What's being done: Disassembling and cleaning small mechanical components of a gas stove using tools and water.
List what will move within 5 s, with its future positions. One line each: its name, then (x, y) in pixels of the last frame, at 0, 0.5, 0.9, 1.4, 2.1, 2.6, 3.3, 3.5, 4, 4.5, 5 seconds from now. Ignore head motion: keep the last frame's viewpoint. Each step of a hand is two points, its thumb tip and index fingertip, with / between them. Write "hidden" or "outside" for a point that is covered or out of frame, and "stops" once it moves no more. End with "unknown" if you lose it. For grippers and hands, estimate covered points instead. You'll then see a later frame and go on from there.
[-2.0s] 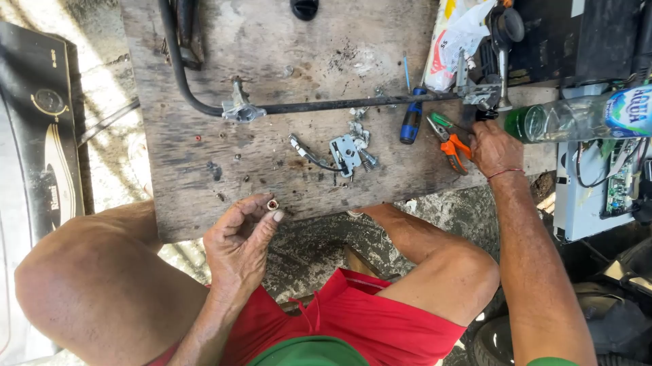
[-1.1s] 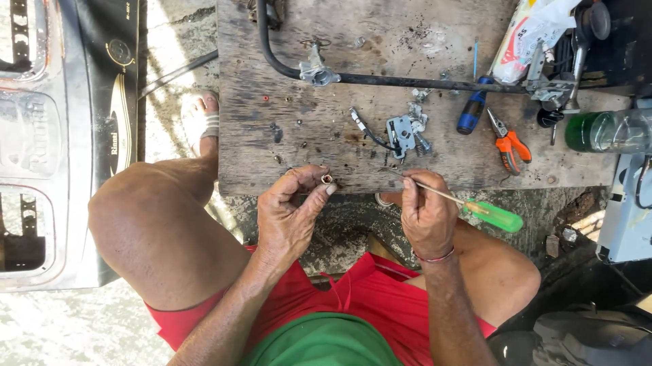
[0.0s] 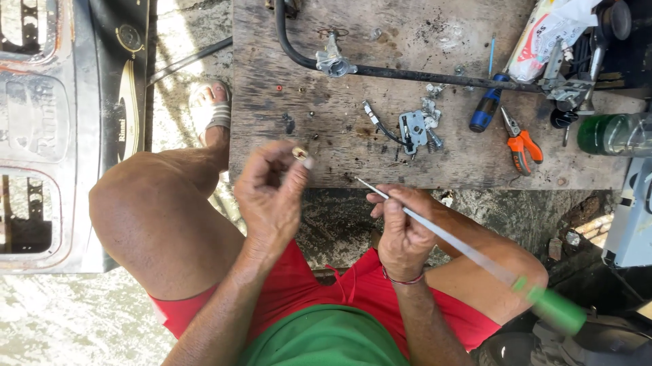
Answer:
small brass valve fitting: (300, 154) (250, 148) (290, 145) (319, 157) (361, 171) (441, 128) (438, 127) (445, 126) (460, 151) (410, 179) (393, 185)
long green-handled screwdriver: (471, 254) (367, 250) (377, 250) (405, 257) (450, 222) (458, 191) (468, 195) (481, 198) (559, 268) (540, 314) (515, 304)
left hand: (306, 157)/(294, 146) (262, 148)/(245, 139) (304, 148)/(286, 137) (331, 163)/(317, 152) (365, 176)/(363, 165) (445, 137)/(444, 125) (439, 133)/(435, 123) (443, 133)/(442, 127) (456, 155)/(463, 146) (404, 190)/(412, 172) (390, 198)/(391, 179)
right hand: (395, 198)/(390, 192) (358, 217)/(356, 201) (365, 218)/(364, 200) (398, 212)/(388, 193) (442, 176)/(450, 167) (439, 149)/(444, 146) (442, 152)/(445, 147) (454, 160)/(457, 153) (518, 222)/(534, 219) (489, 271)/(499, 266) (461, 256)/(473, 238)

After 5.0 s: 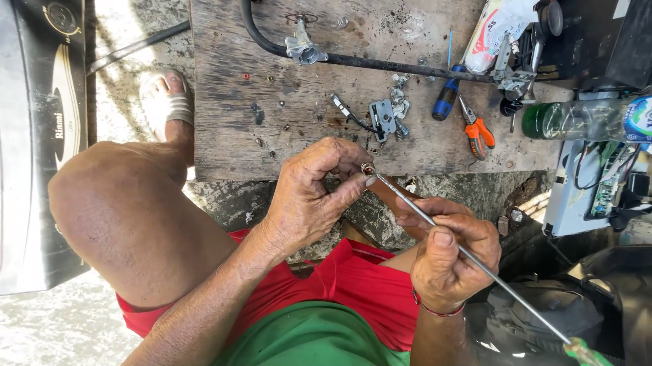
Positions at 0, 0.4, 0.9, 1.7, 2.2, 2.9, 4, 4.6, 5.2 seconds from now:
small brass valve fitting: (368, 169) (369, 171) (374, 171) (376, 174) (375, 171) (378, 173) (376, 172) (376, 178) (379, 177)
long green-handled screwdriver: (487, 272) (482, 274) (488, 277) (490, 283) (489, 282) (481, 280) (496, 280) (464, 266) (503, 257)
left hand: (365, 182)/(366, 163) (363, 185)/(369, 165) (365, 185)/(372, 165) (366, 184)/(374, 166) (367, 183)/(375, 164) (369, 184)/(376, 167) (369, 185)/(375, 164) (368, 189)/(375, 171) (374, 190)/(377, 171)
right hand: (436, 233)/(446, 215) (425, 225)/(439, 221) (417, 218)/(431, 212) (408, 219)/(423, 209) (417, 219)/(434, 213) (406, 216)/(417, 207) (416, 215)/(430, 209) (395, 208)/(402, 195) (412, 203)/(422, 198)

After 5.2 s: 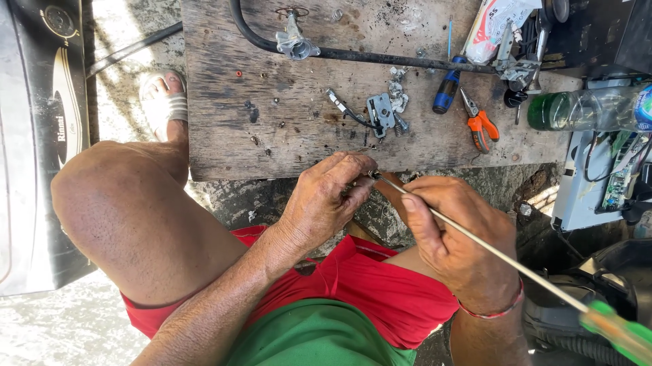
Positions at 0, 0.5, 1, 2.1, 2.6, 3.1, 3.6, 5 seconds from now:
long green-handled screwdriver: (499, 254) (499, 281) (463, 277) (472, 278) (461, 278) (478, 283) (452, 287) (461, 288)
right hand: (407, 200)/(416, 196) (416, 217)/(430, 212) (396, 213)/(406, 203) (398, 212)/(411, 207) (397, 213)/(405, 206) (413, 221)/(426, 215) (395, 214)/(403, 207) (395, 216)/(405, 211)

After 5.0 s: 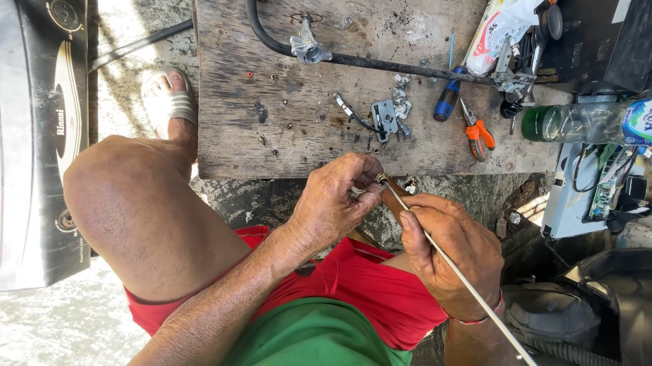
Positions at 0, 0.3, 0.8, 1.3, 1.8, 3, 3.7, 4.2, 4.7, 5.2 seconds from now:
small brass valve fitting: (380, 179) (378, 179) (379, 179) (377, 175) (379, 176) (361, 142) (327, 141) (368, 169) (374, 175) (379, 177)
long green-handled screwdriver: (466, 285) (457, 279) (457, 282) (478, 291) (483, 294) (466, 300) (441, 301) (530, 284) (488, 294) (463, 288)
left hand: (374, 194)/(376, 174) (373, 194)/(374, 172) (375, 193)/(373, 175) (371, 189)/(371, 170) (370, 190)/(374, 168) (368, 159)/(366, 133) (335, 159)/(328, 133) (359, 177)/(372, 157) (368, 185)/(370, 166) (373, 188)/(374, 169)
right hand: (402, 215)/(413, 211) (398, 212)/(407, 208) (400, 213)/(409, 207) (416, 230)/(430, 224) (423, 233)/(439, 232) (394, 242)/(398, 234) (367, 249)/(370, 238) (421, 214)/(433, 205) (401, 216)/(421, 203) (393, 211)/(403, 194)

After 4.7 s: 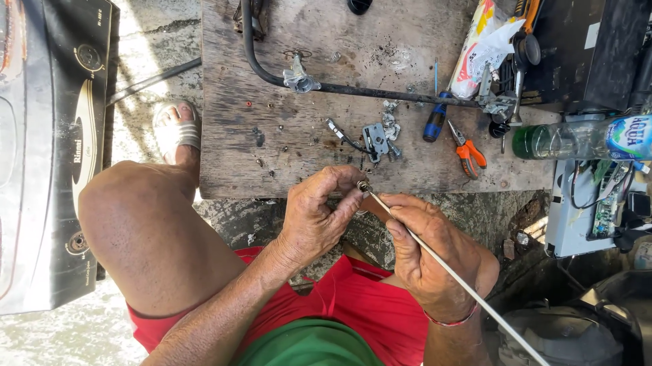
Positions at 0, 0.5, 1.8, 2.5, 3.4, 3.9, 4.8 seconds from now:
small brass valve fitting: (363, 186) (368, 188) (369, 188) (370, 191) (348, 180) (295, 147) (239, 54)
long green-handled screwdriver: (469, 290) (448, 287) (484, 280) (453, 286) (516, 275) (433, 163) (405, 134)
left hand: (359, 196)/(359, 178) (363, 199)/(363, 181) (365, 199)/(368, 180) (364, 201)/(367, 182) (345, 184)/(349, 173) (299, 145)/(291, 141) (242, 60)/(240, 52)
right hand: (387, 221)/(402, 207) (381, 218)/(388, 201) (397, 215)/(408, 206) (383, 216)/(391, 202) (425, 222)/(415, 223) (445, 213)/(448, 218) (302, 133)/(299, 119)

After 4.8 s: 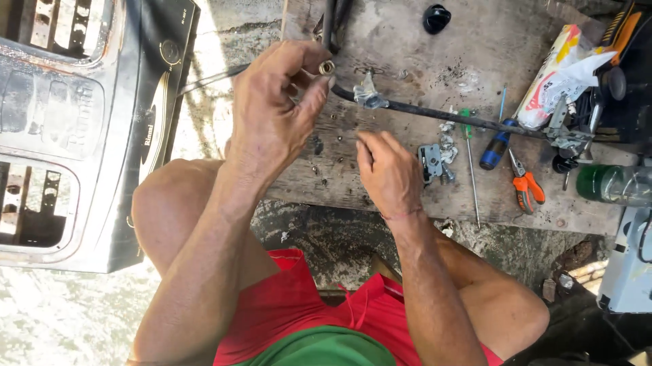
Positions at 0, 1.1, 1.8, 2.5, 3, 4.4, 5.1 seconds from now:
small brass valve fitting: (326, 68) (363, 124) (388, 163) (393, 170) (391, 174) (389, 155) (402, 161)
long green-handled screwdriver: (472, 168) (472, 168) (472, 168) (472, 168) (472, 168) (452, 159) (482, 215)
left hand: (327, 74)/(327, 65) (355, 134)/(359, 115) (387, 167)/(385, 159) (392, 175)/(387, 168) (391, 179)/(385, 173) (384, 160)/(386, 153) (398, 165)/(402, 155)
right hand: (361, 145)/(361, 131) (391, 159)/(393, 148) (404, 169)/(401, 162) (409, 177)/(407, 171) (405, 180)/(403, 170) (468, 200)/(474, 193) (470, 246)/(470, 236)

